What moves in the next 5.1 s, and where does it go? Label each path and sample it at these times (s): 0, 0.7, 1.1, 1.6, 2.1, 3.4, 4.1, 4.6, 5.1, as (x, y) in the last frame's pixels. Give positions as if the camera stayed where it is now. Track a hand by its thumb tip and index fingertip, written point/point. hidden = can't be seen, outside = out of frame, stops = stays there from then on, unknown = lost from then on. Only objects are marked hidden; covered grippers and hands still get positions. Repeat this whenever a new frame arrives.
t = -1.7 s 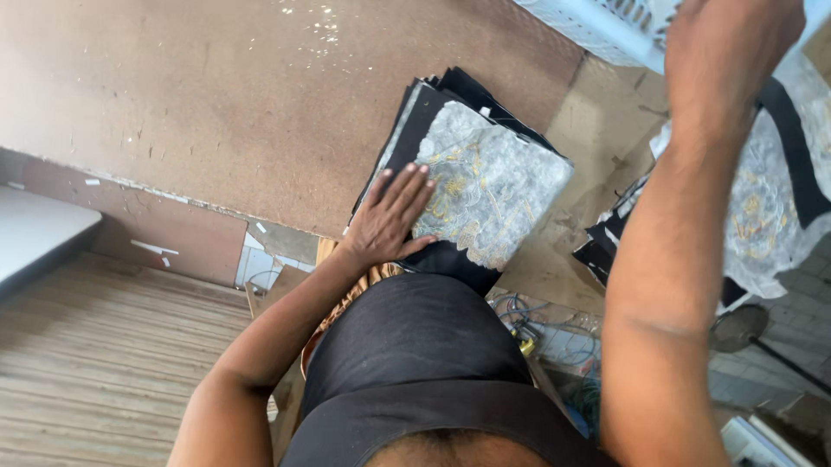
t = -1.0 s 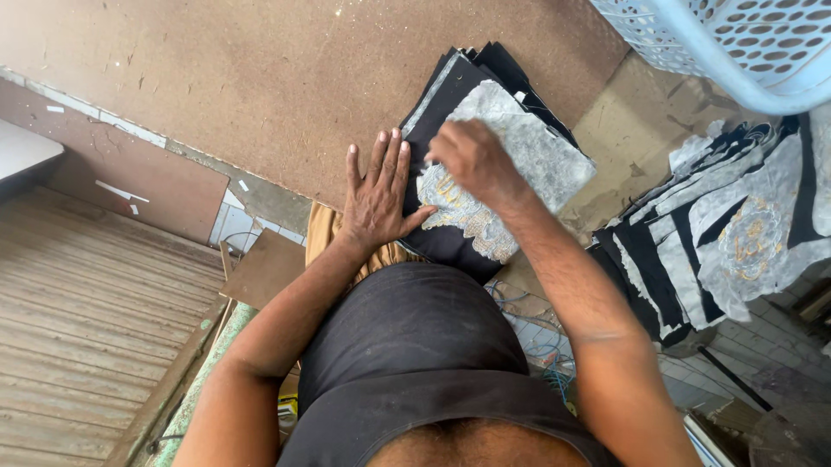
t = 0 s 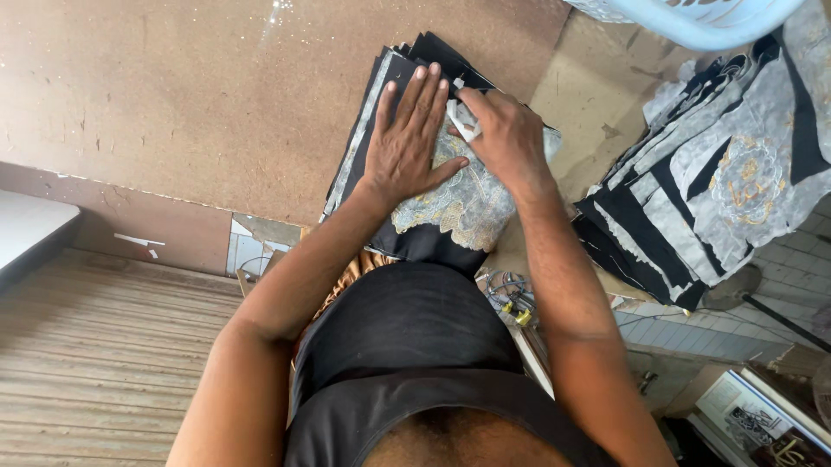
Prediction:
white backing paper piece: (465, 121) (554, 161) (546, 151) (818, 176) hidden hidden hidden hidden hidden
left hand: (466, 161)/(434, 81) (474, 161)/(439, 76) (468, 153)/(422, 66) (467, 153)/(423, 61) (470, 153)/(425, 66) (468, 159)/(442, 77) (511, 160)/(494, 72) (650, 316)/(702, 300) (661, 387)/(670, 377)
right hand: (453, 123)/(468, 100) (535, 176)/(572, 185) (550, 152)/(551, 149) outside/(824, 151) (668, 95)/(684, 87) (720, 41)/(755, 22) (585, 367)/(595, 368) (664, 445)/(695, 460) (638, 394)/(669, 399)

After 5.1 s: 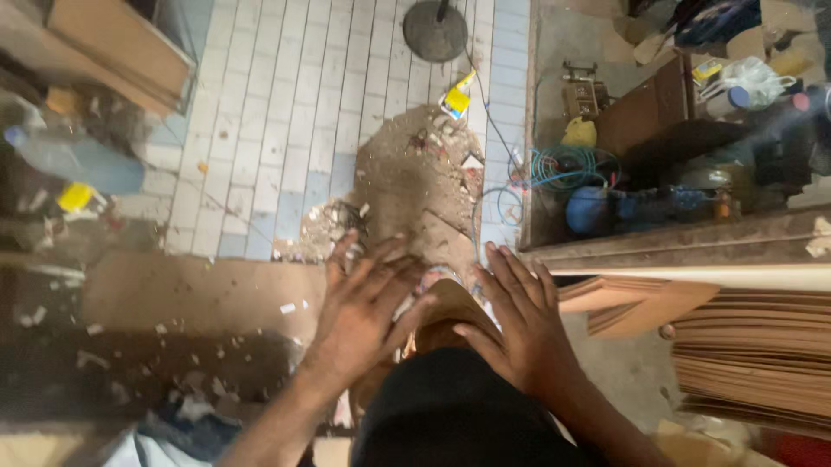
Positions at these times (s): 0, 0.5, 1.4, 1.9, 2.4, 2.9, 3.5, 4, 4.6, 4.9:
metal pedestal fan: (436, 29) (436, 29) (424, 139) (404, 143) (455, 137) (584, 225) hidden hidden hidden hidden
left hand: (436, 297)/(427, 267) (422, 217)/(420, 198) (416, 191)/(414, 187) (412, 197)/(404, 189) (404, 242)/(397, 233) (435, 257)/(428, 248) (429, 244)/(421, 243) (583, 262)/(582, 269) (551, 267)/(550, 274) (480, 306)/(476, 313)
right hand: (460, 320)/(481, 257) (455, 222)/(469, 189) (464, 177)/(473, 176) (438, 160)/(457, 119) (496, 128)/(516, 102) (575, 241)/(594, 222) (457, 175)/(457, 163) (457, 229)/(450, 225) (462, 249)/(450, 247) (395, 275)/(384, 270)

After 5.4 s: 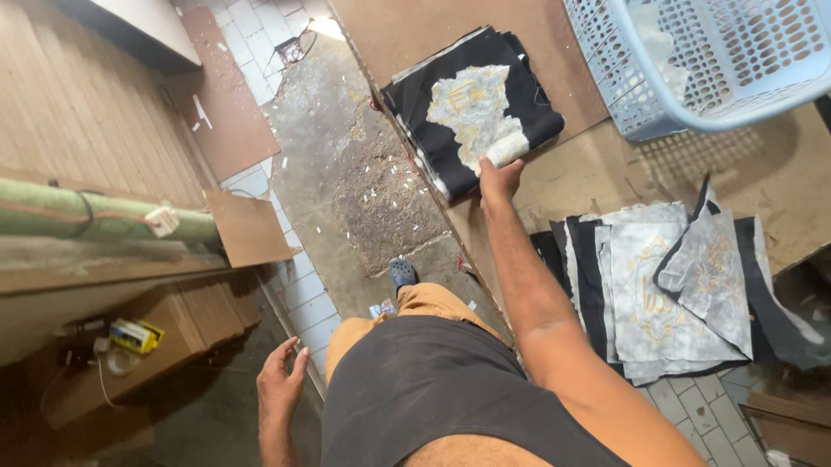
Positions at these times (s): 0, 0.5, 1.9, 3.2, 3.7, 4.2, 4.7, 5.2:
black cloth panel with gold embroidery: (474, 114) (458, 89) (520, 202) (537, 182) stops
white backing paper piece: hidden hidden (488, 79) (474, 85) (448, 87) (449, 89) (431, 74) (456, 114)
left hand: (307, 349)/(294, 336) (356, 124)/(356, 104) (405, 101)/(435, 71) (407, 76)/(427, 52) (410, 87)/(432, 49) (441, 75)/(432, 73) (411, 85)/(427, 54) (410, 107)/(426, 75)
right hand: (482, 155)/(510, 156) (468, 145)/(483, 141) (498, 265)/(496, 269) (416, 90)/(422, 92) (442, 90)/(442, 103) (447, 92)/(448, 96) (424, 82)/(436, 82) (468, 117)/(468, 121)

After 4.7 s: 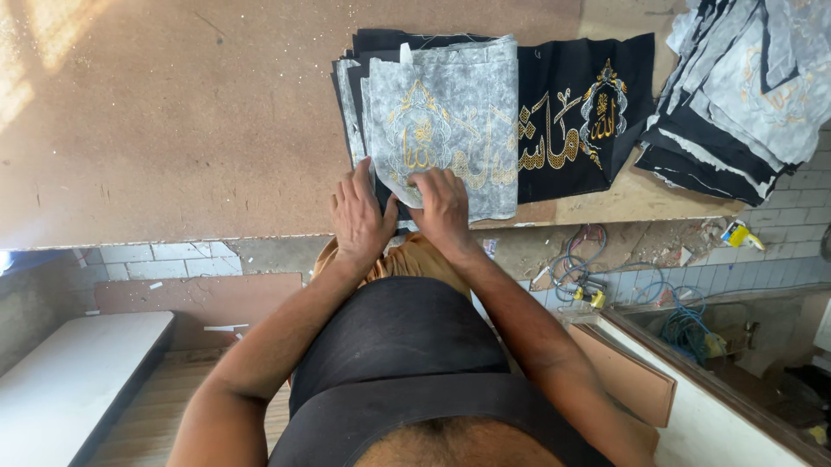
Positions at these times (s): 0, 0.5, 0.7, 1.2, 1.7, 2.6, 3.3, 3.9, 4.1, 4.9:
white backing paper piece: (409, 188) (443, 159) (478, 160) (543, 131) (498, 161) (427, 215) (412, 138) (477, 79) (524, 77) (537, 87)
left hand: (392, 202)/(368, 168) (410, 210)/(380, 171) (412, 206)/(379, 167) (461, 185)/(435, 136) (472, 176)/(439, 125) (428, 227)/(414, 217) (423, 212)/(407, 196) (406, 164)/(373, 123) (405, 163)/(369, 122) (452, 139)/(399, 88)
right hand: (406, 194)/(416, 183) (452, 145)/(455, 147) (477, 140)/(498, 128) (551, 146)/(555, 138) (549, 163)/(552, 143) (406, 187)/(409, 166) (404, 97)/(421, 96) (481, 63)/(493, 50) (548, 43)/(558, 37) (533, 82)/(553, 63)

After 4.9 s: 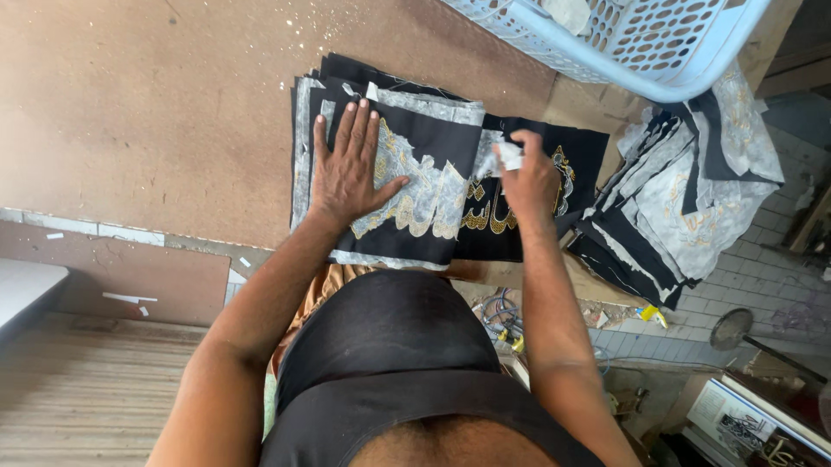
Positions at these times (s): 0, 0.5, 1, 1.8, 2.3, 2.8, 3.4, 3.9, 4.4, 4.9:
black cloth panel with gold embroidery: (409, 184) (409, 184) (409, 184) (409, 184) (409, 184) (409, 184) (409, 184) (409, 184) (351, 171) (330, 164)
white backing paper piece: (500, 154) (521, 122) hidden hidden hidden hidden hidden hidden hidden hidden
stack of black cloth panels: (383, 166) (383, 166) (383, 166) (383, 166) (383, 166) (383, 166) (383, 166) (378, 162) (333, 156) (321, 154)
left hand: (407, 180)/(370, 116) (407, 180)/(369, 111) (410, 178)/(371, 110) (404, 180)/(365, 112) (400, 171)/(340, 117) (396, 175)/(338, 118) (393, 179)/(336, 125) (325, 176)/(266, 153) (279, 170)/(250, 153) (265, 192)/(234, 174)
right hand: (497, 151)/(519, 139) (520, 122)/(529, 111) outside (541, 95)/(542, 93) (405, 142)/(421, 121) (551, 23)/(551, 35) (394, 151)/(409, 149) (399, 225)/(420, 180) (371, 247)/(404, 196) (508, 241)/(522, 229)

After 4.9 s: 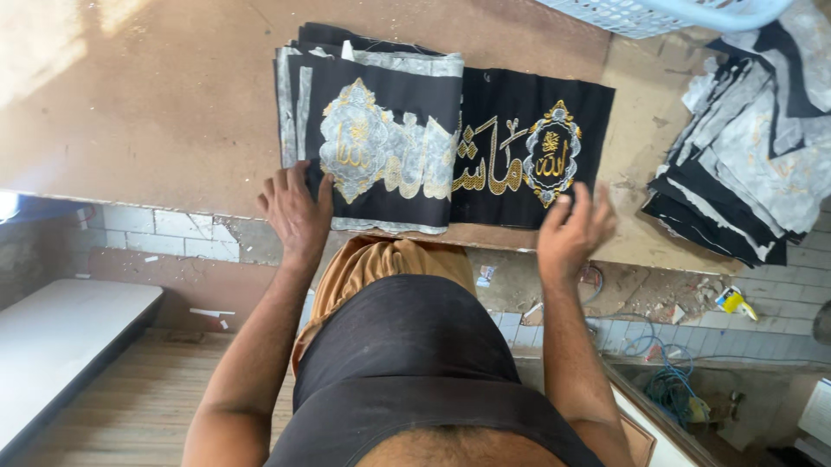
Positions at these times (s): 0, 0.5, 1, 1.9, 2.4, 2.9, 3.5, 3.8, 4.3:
black cloth panel with gold embroidery: (383, 145) (377, 136) (434, 133) (497, 169) (516, 163) (527, 158) (547, 148) stops
black cloth panel with gold embroidery: hidden hidden (378, 149) (378, 149) (378, 149) (378, 149) (410, 139) stops
left hand: (329, 178)/(301, 163) (297, 182)/(286, 178) (321, 187)/(304, 172) (343, 196)/(348, 160) (351, 198)/(353, 163) (350, 183)/(320, 159) (299, 173)/(301, 166) (304, 180)/(304, 171) (365, 214)/(347, 192)
right hand: (564, 201)/(579, 186) (366, 223)/(371, 195) (484, 173)/(483, 164) (497, 167)/(501, 165) (607, 111)/(614, 114) (605, 120)/(624, 116) (366, 207)/(368, 193) (368, 209)/(368, 197) (384, 201)/(390, 200)

